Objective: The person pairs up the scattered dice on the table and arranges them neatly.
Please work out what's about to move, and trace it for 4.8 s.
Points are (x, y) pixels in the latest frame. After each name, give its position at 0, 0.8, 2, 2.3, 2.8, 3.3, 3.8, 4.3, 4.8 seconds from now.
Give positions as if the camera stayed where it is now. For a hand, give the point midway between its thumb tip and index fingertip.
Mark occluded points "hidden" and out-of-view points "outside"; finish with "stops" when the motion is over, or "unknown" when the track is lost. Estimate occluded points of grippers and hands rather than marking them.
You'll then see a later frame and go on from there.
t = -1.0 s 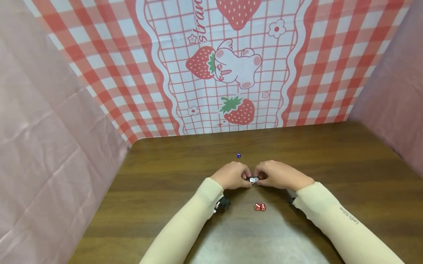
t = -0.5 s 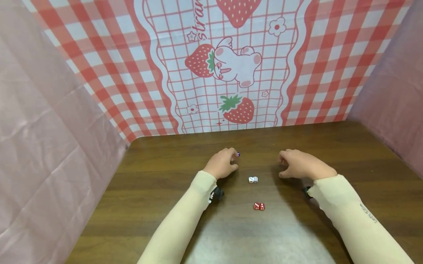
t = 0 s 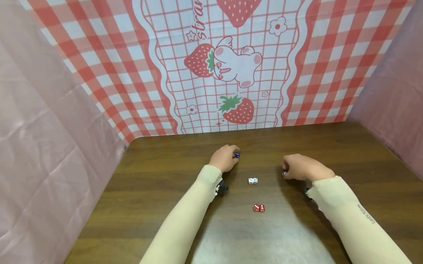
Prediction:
small blue die: (237, 155) (235, 161) stops
small blue die: (284, 173) (283, 171) (282, 168) (282, 167) (282, 166) (279, 164) (275, 164) (265, 163) (263, 163)
left hand: (242, 154) (239, 162) stops
right hand: (288, 173) (288, 171) (286, 167) (286, 167) (284, 166) (281, 163) (277, 164) (268, 163) (267, 162)

